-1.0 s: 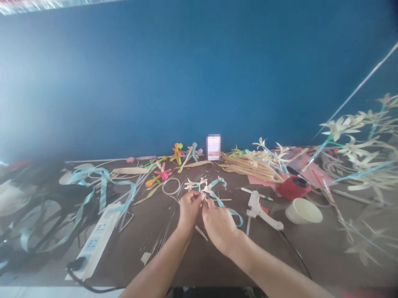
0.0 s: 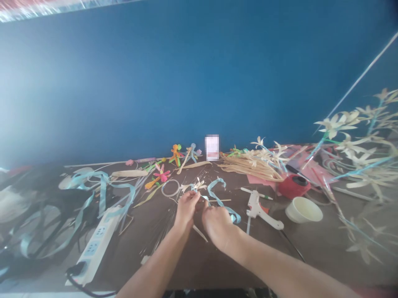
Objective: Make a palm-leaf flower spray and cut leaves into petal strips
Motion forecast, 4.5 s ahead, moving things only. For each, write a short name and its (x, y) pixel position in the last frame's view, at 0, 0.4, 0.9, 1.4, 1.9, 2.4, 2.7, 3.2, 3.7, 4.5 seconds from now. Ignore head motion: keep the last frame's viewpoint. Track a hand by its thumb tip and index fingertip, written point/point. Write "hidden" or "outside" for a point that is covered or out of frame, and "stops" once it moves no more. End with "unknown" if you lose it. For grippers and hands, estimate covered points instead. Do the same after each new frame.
white palm-leaf flower spray: (195, 187) (193, 187) (172, 166) (164, 159) (193, 164) (192, 171) (191, 172) (191, 176) (188, 175) (168, 164)
light blue ribbon piece: (223, 205) (223, 201) (223, 194) (207, 190) (211, 196) (213, 197) (230, 183) (232, 184) (232, 185) (211, 185)
left hand: (200, 193)/(199, 195) (199, 193)/(198, 196) (179, 171)/(176, 172) (172, 165)/(170, 165) (199, 173)/(198, 172) (198, 179)/(194, 180) (197, 181)/(194, 180) (196, 185)/(194, 185) (196, 186)/(196, 186) (176, 171)/(174, 171)

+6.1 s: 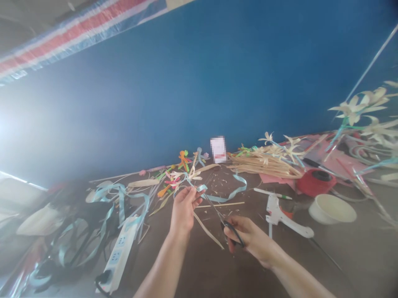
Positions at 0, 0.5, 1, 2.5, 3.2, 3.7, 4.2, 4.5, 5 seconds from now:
white palm-leaf flower spray: (187, 178) (193, 179) (197, 179) (178, 179) (199, 182) (205, 186) (207, 189) (208, 190) (204, 193)
light blue ribbon piece: (228, 198) (229, 197) (231, 196) (225, 199) (190, 205) stops
black-handled scissors: (225, 224) (222, 221) (220, 216) hidden hidden (243, 231) stops
left hand: (195, 189)/(195, 190) (200, 190)/(199, 193) (204, 191)/(204, 195) (188, 186)/(187, 187) (206, 193)/(209, 196) (212, 198)/(215, 199) (215, 200)/(218, 203) (216, 202)/(219, 203) (216, 204)/(219, 205)
right hand: (225, 229)/(229, 235) (221, 227)/(225, 232) (219, 220)/(224, 227) unknown

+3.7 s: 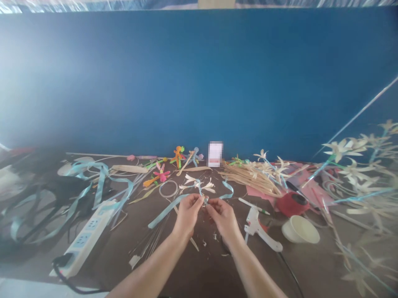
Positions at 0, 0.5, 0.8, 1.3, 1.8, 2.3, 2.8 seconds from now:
right hand: (209, 205)/(208, 205) (210, 205)/(209, 208) (210, 206)/(210, 209) (210, 204)/(209, 209) (210, 211)/(211, 212) (213, 211)/(213, 218) (239, 219)/(238, 214)

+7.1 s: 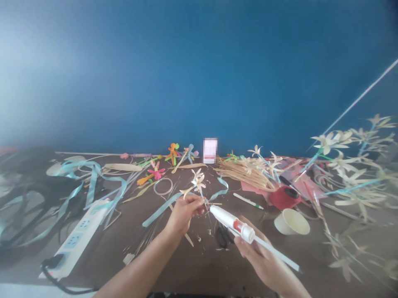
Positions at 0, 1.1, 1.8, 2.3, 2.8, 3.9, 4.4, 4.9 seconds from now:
white palm-leaf flower spray: (197, 185) (193, 181) (196, 180) (193, 180) (192, 182) (196, 183) (192, 183) (189, 177)
white hot glue gun: (234, 223) (245, 221) (252, 216) stops
left hand: (204, 200)/(205, 202) (200, 195)/(202, 197) (205, 195)/(207, 196) (202, 197)/(204, 197) (202, 197)/(202, 199) (203, 200)/(204, 202) (200, 197)/(202, 200) (197, 191)/(198, 192)
right hand: (240, 241)/(238, 219) (249, 235)/(245, 226) (224, 208)/(221, 202) (207, 203)/(206, 200) (206, 204)/(205, 200) (207, 204)/(206, 203) (205, 200)/(201, 201) (203, 199)/(201, 199)

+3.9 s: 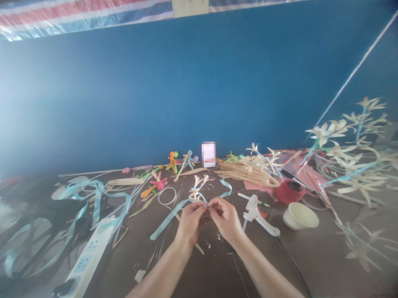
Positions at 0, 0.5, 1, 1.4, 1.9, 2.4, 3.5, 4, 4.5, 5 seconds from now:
white palm-leaf flower spray: (198, 190) (194, 189) (190, 184) (192, 183) (193, 179) (194, 176) (191, 174) (186, 171) (187, 171) (179, 169)
left hand: (207, 205)/(208, 208) (204, 203)/(207, 205) (200, 197)/(202, 198) (199, 196)/(201, 197) (198, 196)/(198, 192) (199, 195)/(199, 192) (200, 193)/(202, 194) (194, 187)/(194, 188) (195, 187)/(193, 189) (192, 184)/(189, 188)
right hand: (212, 209)/(210, 209) (209, 206)/(206, 207) (207, 205)/(205, 204) (205, 202)/(204, 206) (204, 200)/(203, 205) (202, 200)/(202, 205) (204, 198)/(202, 203) (202, 202)/(200, 203) (202, 202)/(200, 204) (214, 217)/(213, 217)

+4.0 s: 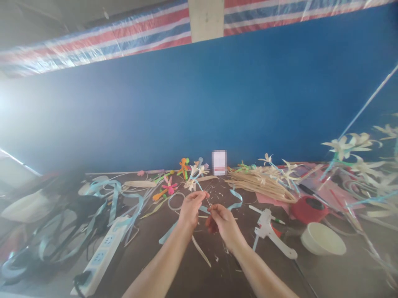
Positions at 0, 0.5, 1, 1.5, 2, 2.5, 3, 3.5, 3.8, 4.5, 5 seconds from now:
white palm-leaf flower spray: (197, 177) (198, 177) (190, 174) (190, 172) (196, 168) (193, 173) (167, 178) (159, 182) (161, 181) (164, 181) (165, 183)
left hand: (204, 194)/(205, 195) (205, 194)/(203, 195) (203, 191)/(200, 195) (197, 188)/(194, 193) (201, 190)/(201, 185) (196, 191)/(197, 192) (181, 206)/(183, 201) (161, 197)/(161, 201) (163, 196)/(162, 200) (163, 194)/(158, 200) (184, 218)/(183, 210)
right hand: (212, 209)/(210, 211) (212, 209)/(209, 212) (223, 226)/(222, 227) (218, 241)/(218, 248) (219, 238)/(216, 247) (216, 244)/(215, 255) (194, 241)/(192, 252) (200, 256)/(196, 258) (215, 258)/(212, 260) (224, 254)/(218, 257) (250, 252)/(247, 241)

